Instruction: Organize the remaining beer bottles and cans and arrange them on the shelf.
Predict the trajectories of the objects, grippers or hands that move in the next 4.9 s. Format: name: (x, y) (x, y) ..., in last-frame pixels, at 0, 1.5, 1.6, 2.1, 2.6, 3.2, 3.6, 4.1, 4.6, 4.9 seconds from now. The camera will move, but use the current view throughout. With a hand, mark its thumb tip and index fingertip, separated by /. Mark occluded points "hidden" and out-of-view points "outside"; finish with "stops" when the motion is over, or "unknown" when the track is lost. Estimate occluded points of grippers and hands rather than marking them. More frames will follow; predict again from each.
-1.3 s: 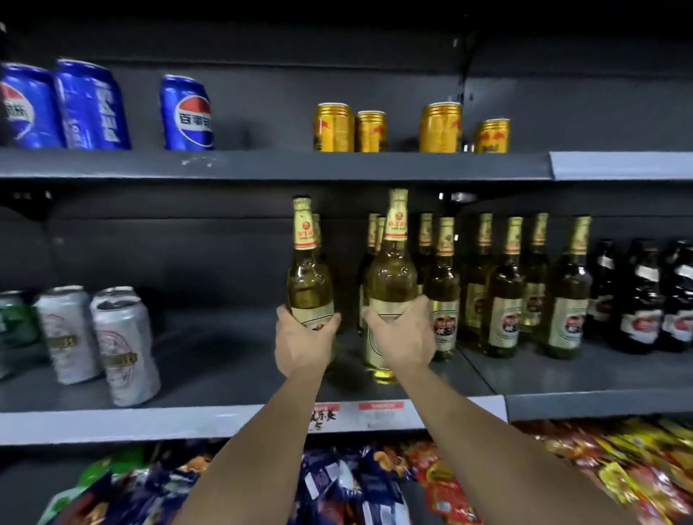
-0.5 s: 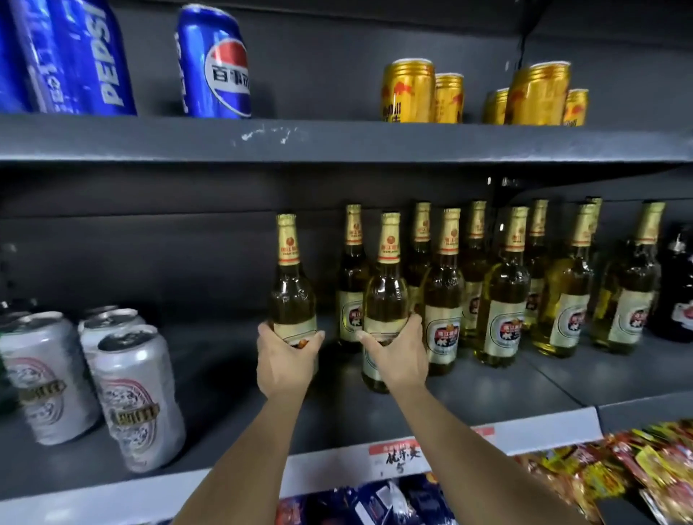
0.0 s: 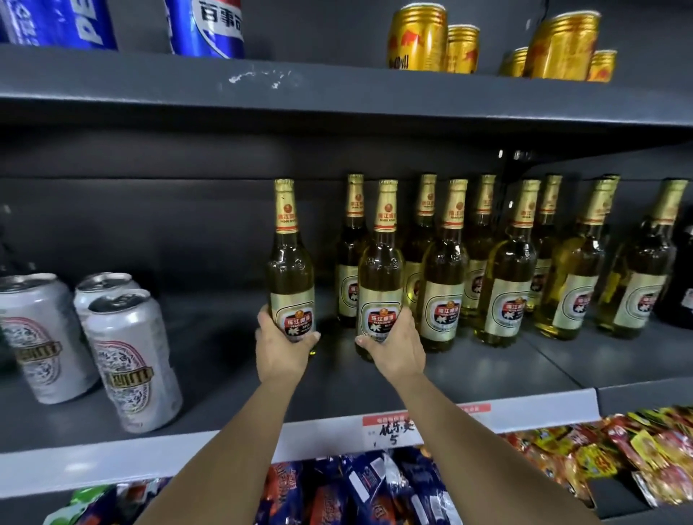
gold-necked glass beer bottle: (290, 276) (298, 263) (298, 263) (298, 263) (298, 263) hidden hidden hidden hidden hidden
gold-necked glass beer bottle: (380, 277) (371, 273) (369, 273) (372, 275) (363, 286) hidden hidden hidden hidden hidden
left hand: (317, 334)/(272, 306) (383, 319)/(356, 294) (378, 321)/(354, 296) (360, 331)/(334, 313) (139, 458)/(113, 432) unknown
right hand: (357, 338)/(394, 312) (361, 336)/(382, 307) (359, 337)/(379, 306) (363, 350)/(385, 320) (216, 428)/(241, 384) unknown

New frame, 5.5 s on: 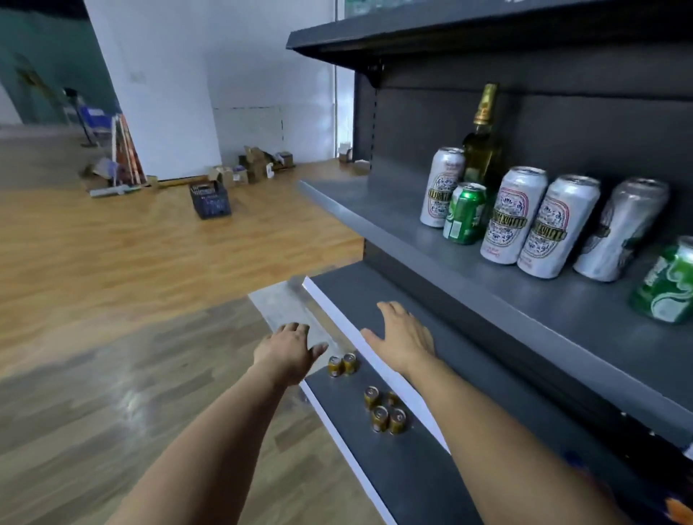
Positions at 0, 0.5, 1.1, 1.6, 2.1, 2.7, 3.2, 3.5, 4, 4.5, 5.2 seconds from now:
gold-necked glass beer bottle: (480, 152) (480, 152) (480, 152) (480, 152) (474, 163) (450, 152) (422, 145) (438, 217) outside hidden hidden
tall white beer can: (442, 187) (442, 187) (440, 183) (419, 170) (410, 169) (405, 168) (405, 168) (405, 168) hidden hidden hidden
left hand: (324, 343)/(303, 331) (363, 230)/(358, 220) (451, 198)/(428, 170) (431, 181)/(417, 172) (420, 178)/(408, 169) (434, 189)/(437, 168) (414, 191)/(410, 175) (413, 268)/(417, 244) outside unknown
right hand: (364, 330)/(380, 304) (408, 203)/(425, 196) (445, 160)/(463, 155) (469, 148)/(490, 156) (453, 157)/(492, 151) (424, 148)/(456, 144) (388, 137)/(430, 130) (401, 171)/(445, 186) outside unknown

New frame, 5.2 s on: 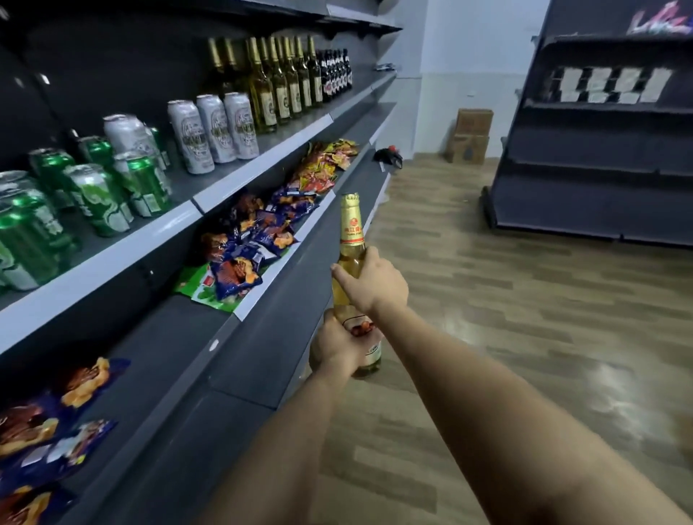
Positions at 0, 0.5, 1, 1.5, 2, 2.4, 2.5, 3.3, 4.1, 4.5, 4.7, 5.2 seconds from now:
gold-necked glass beer bottle: (355, 288) (356, 200) (324, 127) (294, 82) (257, 92) (251, 95) stops
left hand: (376, 324)/(347, 315) (371, 228)/(351, 225) (340, 151)/(317, 149) (309, 104)/(286, 103) (272, 110)/(246, 109) (269, 120)/(246, 113) (265, 124)/(249, 120) (261, 124)/(245, 118) (251, 122)/(239, 125) (236, 131)/(208, 134) (231, 141)/(205, 139) (245, 121)/(235, 120)
right hand: (335, 260)/(362, 260) (342, 179)/(359, 183) (313, 110)/(325, 113) (286, 66)/(292, 68) (248, 76)/(253, 77) (253, 106)/(253, 91) (257, 125)/(258, 115) (259, 121)/(259, 114) (247, 131)/(243, 130) (242, 139)/(241, 129) (242, 141)/(240, 128) (240, 134)/(231, 119)

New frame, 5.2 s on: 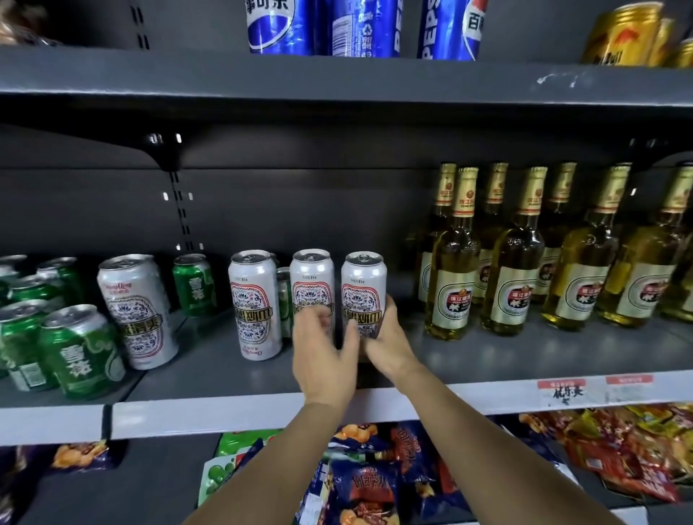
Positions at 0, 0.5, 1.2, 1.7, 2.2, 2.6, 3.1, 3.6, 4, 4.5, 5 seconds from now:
tall white beer can: (363, 303) (396, 292) (376, 274) (356, 262) (351, 262) stops
tall white beer can: (312, 298) (312, 298) (312, 298) (312, 298) (312, 298) (312, 298) (322, 293) (353, 289) (323, 269) stops
tall white beer can: (256, 304) (256, 304) (256, 304) (256, 304) (256, 304) (256, 304) (256, 304) (255, 298) (271, 303) (346, 307) (344, 314)
left hand: (352, 319)/(328, 309) (414, 290)/(378, 267) (389, 291)/(358, 261) (354, 270)/(340, 273) (355, 275)/(340, 275) (357, 309)/(361, 313) (329, 300)/(312, 290) (289, 307)/(229, 295) (294, 322)/(262, 311) (350, 325)/(339, 323) (252, 308)/(234, 295)
right hand: (343, 330)/(375, 292) (377, 341)/(406, 289) (380, 284)/(384, 297) (359, 279)/(368, 279) (351, 282)/(360, 280) (359, 306)/(356, 306) (341, 293)/(327, 311) (345, 316)/(372, 304) (368, 307)/(381, 301) (340, 304)/(348, 297) (256, 300)/(307, 266)

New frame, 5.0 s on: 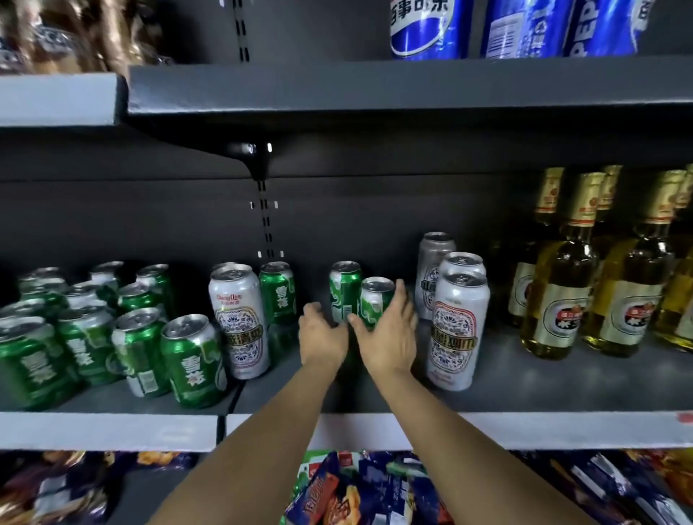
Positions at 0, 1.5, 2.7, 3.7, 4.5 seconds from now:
short green soda can: (345, 290) (47, 419) outside outside hidden
short green soda can: (376, 303) (136, 439) outside outside hidden
left hand: (342, 319)/(321, 305) (79, 429)/(8, 429) outside outside outside
right hand: (352, 312)/(402, 278) (78, 445)/(165, 350) outside outside outside

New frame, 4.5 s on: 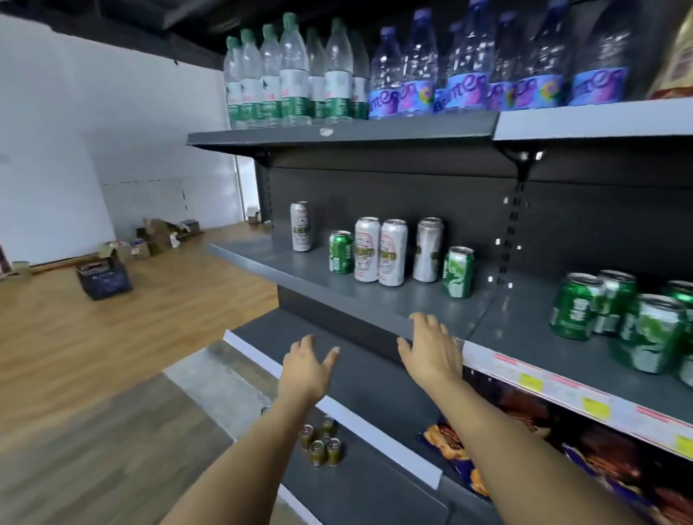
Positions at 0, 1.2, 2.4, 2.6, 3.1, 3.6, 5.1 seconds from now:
tall white beer can: (301, 226) (301, 226) (304, 242) (322, 243) (339, 247) (337, 246) hidden
left hand: (335, 345)/(311, 336) (297, 245)/(283, 229) (310, 252)/(300, 245) (327, 254)/(317, 247) (343, 258)/(335, 247) (341, 256)/(332, 249) unknown
right hand: (400, 333)/(410, 313) (300, 236)/(311, 226) (338, 256)/(353, 247) (345, 255)/(365, 248) (355, 250)/(375, 252) (348, 250)/(369, 253) unknown

